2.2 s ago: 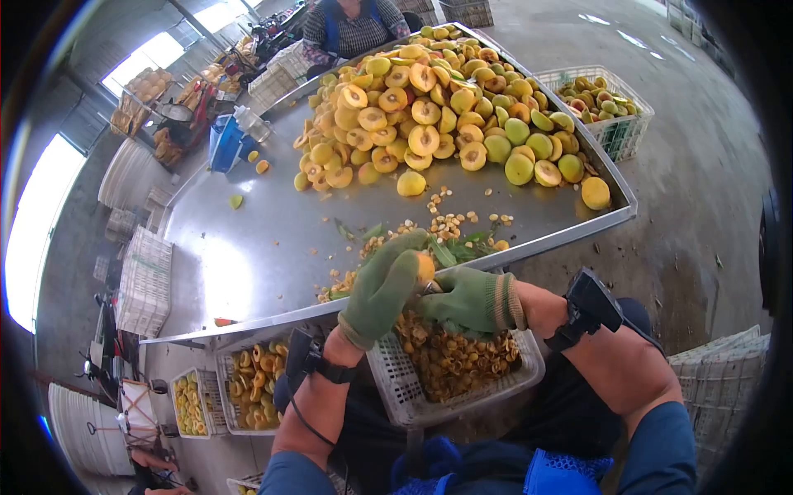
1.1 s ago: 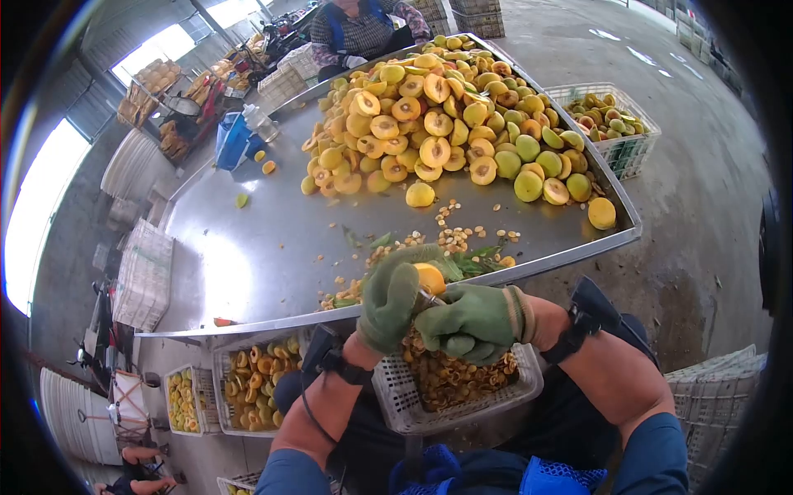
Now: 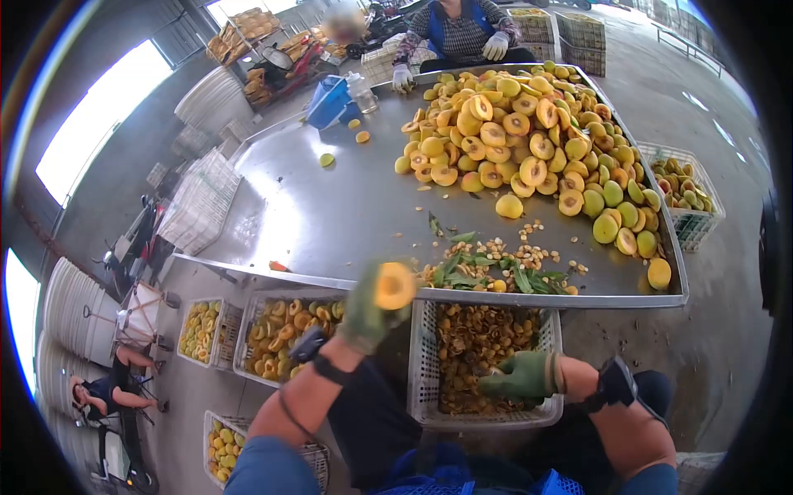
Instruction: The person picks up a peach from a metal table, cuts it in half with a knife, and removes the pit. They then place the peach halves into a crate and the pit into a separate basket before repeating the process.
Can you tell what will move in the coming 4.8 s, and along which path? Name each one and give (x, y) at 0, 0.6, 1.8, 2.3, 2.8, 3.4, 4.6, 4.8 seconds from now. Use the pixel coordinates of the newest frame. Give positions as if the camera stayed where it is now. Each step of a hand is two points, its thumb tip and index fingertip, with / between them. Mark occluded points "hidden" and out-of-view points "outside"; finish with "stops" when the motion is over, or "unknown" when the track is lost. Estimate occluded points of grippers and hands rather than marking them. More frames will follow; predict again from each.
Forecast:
small metal pitting knife: (491, 372) (519, 351) (512, 285) (511, 293) (508, 299) (511, 305) (483, 355) (479, 361)
yellow peach half: (509, 207) (509, 207) (501, 276) (501, 277) (495, 279) (496, 285) (466, 275) (420, 277)
left hand: (370, 262)/(399, 266) (502, 213)/(490, 195) (502, 296)/(507, 255) (503, 267)/(512, 263) (500, 270)/(506, 264) (502, 275)/(508, 262) (448, 250)/(480, 253) (400, 251)/(428, 259)
right hand: (483, 387)/(501, 395) (517, 363)/(525, 358) (509, 301)/(521, 295) (505, 309)/(515, 306) (500, 314)/(505, 316) (499, 317)/(497, 323) (493, 358)/(500, 396) (485, 356)/(499, 392)

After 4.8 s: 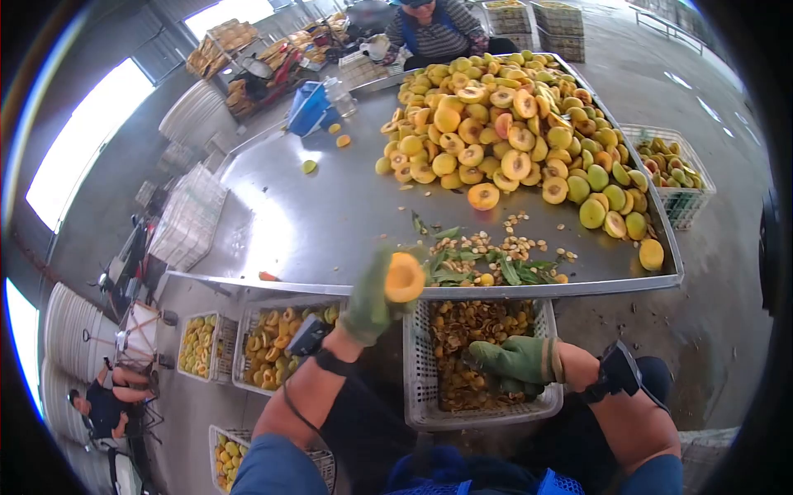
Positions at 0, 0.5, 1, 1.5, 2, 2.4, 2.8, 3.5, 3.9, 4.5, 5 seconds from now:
small metal pitting knife: (468, 358) (502, 329) (536, 266) (499, 285) (493, 298) (507, 296) (512, 317) (491, 339) (505, 365) (494, 355) (534, 305)
yellow peach half with red blush: (483, 196) (483, 196) (499, 226) (490, 275) (485, 277) (491, 280) (493, 288) (398, 302) (275, 325) hidden hidden
left hand: (379, 253)/(410, 259) (406, 215)/(394, 212) (512, 221)/(509, 216) (485, 261)/(493, 255) (483, 266)/(490, 257) (484, 271)/(495, 259) (491, 278)/(506, 265) (400, 290)/(406, 275) (267, 320)/(269, 312) (377, 197)/(372, 185) (491, 163)/(476, 160)
right hand: (474, 352)/(492, 388) (495, 347)/(503, 339) (528, 278)/(536, 280) (498, 300)/(510, 285) (491, 314)/(491, 305) (498, 315)/(497, 335) (512, 311)/(518, 338) (479, 346)/(503, 371) (500, 386)/(508, 386) (494, 364)/(505, 362) (531, 320)/(538, 319)

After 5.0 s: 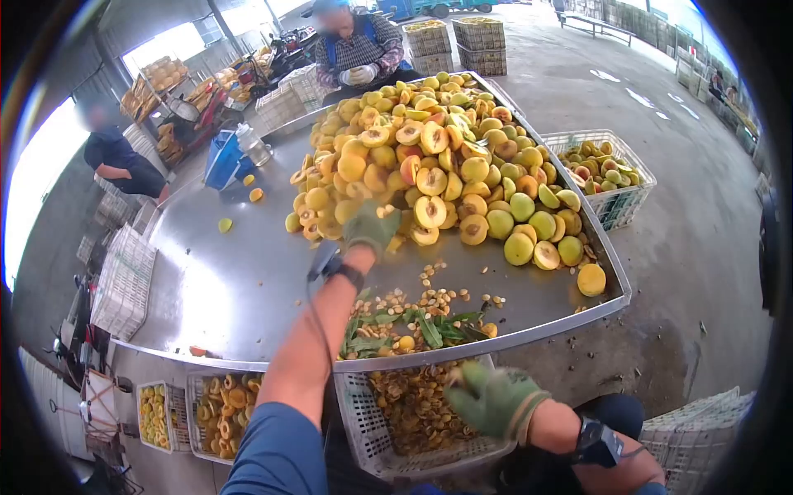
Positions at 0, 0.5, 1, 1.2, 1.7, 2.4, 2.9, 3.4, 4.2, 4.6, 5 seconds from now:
small metal pitting knife: (455, 376) (415, 348) (397, 373) (397, 379) (399, 384) (391, 382) (403, 368) (399, 383) (392, 385) (396, 382) (399, 379)
yellow peach half: (385, 213) (383, 337) (381, 364) (383, 370) (391, 373) (381, 374) (380, 380) (383, 372) (384, 366) (390, 368) (393, 368)
left hand: (399, 213)/(383, 210) (395, 352)/(386, 311) (357, 347)/(381, 328) (365, 353)/(389, 340) (378, 365)/(394, 353) (359, 359)/(380, 347) (357, 370)/(389, 358) (360, 368)/(385, 352) (367, 365)/(378, 349) (373, 363)/(380, 346) (383, 376)/(390, 352)
right hand: (452, 395)/(462, 388) (399, 365)/(404, 365) (392, 387)/(408, 375) (394, 394)/(411, 380) (401, 399)/(416, 386) (387, 399)/(399, 386) (398, 373)/(398, 362) (396, 399)/(408, 389) (390, 407)/(402, 390) (397, 407)/(411, 384) (411, 390)/(415, 379)

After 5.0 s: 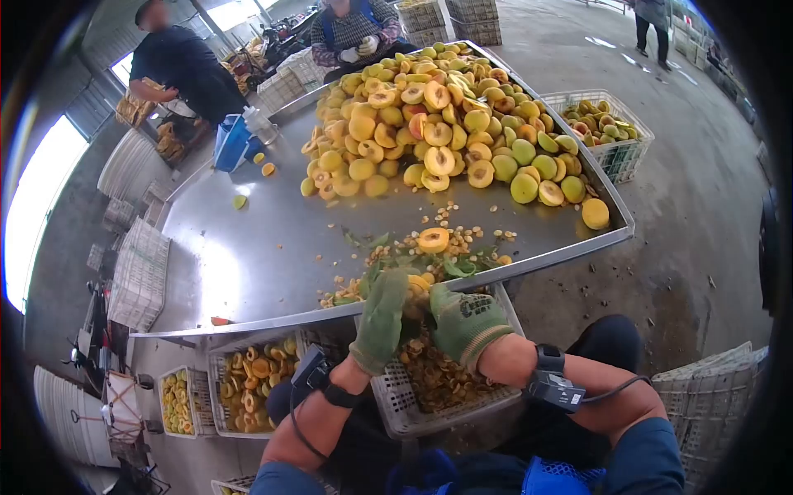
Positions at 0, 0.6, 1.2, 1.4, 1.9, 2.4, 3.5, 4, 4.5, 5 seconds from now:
yellow peach half: (418, 290) (417, 285) (411, 291) (412, 290) (417, 292) (418, 290) (411, 284) (409, 296) (414, 272) (423, 286)
left hand: (409, 297)/(413, 275) (400, 277)/(411, 277) (394, 278)/(406, 270) (394, 278)/(405, 267) (399, 265)/(419, 271) (404, 263)/(419, 271) (387, 268)/(415, 261) (409, 292)/(417, 276) (395, 260)/(411, 246) (414, 269)/(430, 271)
right hand: (436, 314)/(439, 304) (433, 311)/(438, 299) (416, 327)/(422, 314) (412, 331)/(419, 318) (416, 327)/(424, 313) (421, 325)/(424, 310) (419, 324)/(410, 321) (441, 332)/(435, 333) (434, 328)/(441, 336) (438, 344)/(443, 350)

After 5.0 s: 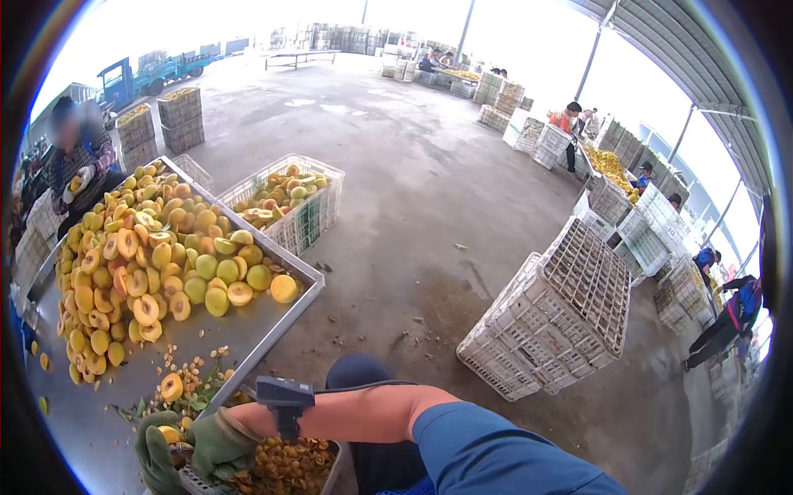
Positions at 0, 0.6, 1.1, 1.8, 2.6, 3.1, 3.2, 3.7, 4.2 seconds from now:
small metal pitting knife: (181, 450) (183, 460) outside (244, 494) (195, 397) (174, 400) (177, 411) (179, 432) (181, 440)
yellow peach half: (167, 437) (170, 442) (143, 457) hidden hidden hidden hidden hidden hidden
yellow peach half: (171, 387) (171, 387) (171, 387) (171, 387) (156, 410) (156, 420) (154, 425) (162, 436) (161, 428)
left hand: (150, 429)/(167, 422) (147, 438)/(165, 418) (110, 451)/(134, 430) unknown
right hand: (211, 473)/(220, 475) (194, 483)/(210, 493) outside outside/(255, 492) (199, 413)/(207, 412) (179, 428)/(179, 416) (177, 429)/(184, 420) (185, 445)/(188, 435) (189, 456)/(187, 445)

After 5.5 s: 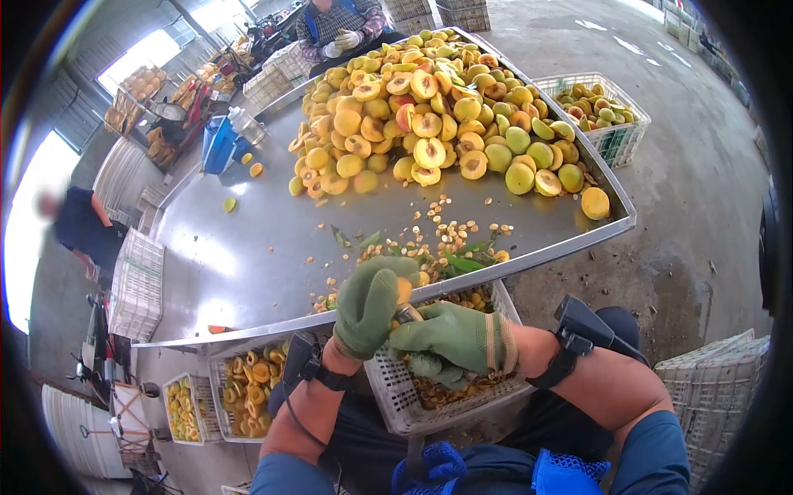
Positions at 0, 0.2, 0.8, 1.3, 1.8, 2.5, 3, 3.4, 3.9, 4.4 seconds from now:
small metal pitting knife: (409, 316) (409, 307) (424, 317) (418, 318) (426, 326) (417, 347) (427, 349) (435, 373) (453, 381) (465, 370)
yellow peach half: (400, 291) (398, 285) (411, 296) (407, 295) (422, 303) (410, 321) (366, 310) (235, 364) hidden hidden
left hand: (386, 275)/(407, 265) (381, 273)/(396, 248) (399, 286)/(422, 277) (391, 284)/(416, 275) (410, 283)/(430, 289) (379, 310)/(412, 282) (342, 294)/(379, 268) (220, 351)/(235, 343) (481, 234)/(480, 206) (572, 176)/(559, 161)
right hand: (395, 339)/(398, 357) (401, 330)/(400, 353) (415, 346)/(423, 360) (413, 349)/(421, 364) (423, 354)/(429, 368) (419, 377)/(430, 399) (439, 364)/(451, 401) (429, 385)/(462, 377) (462, 392)/(465, 387) (476, 388)/(478, 381)

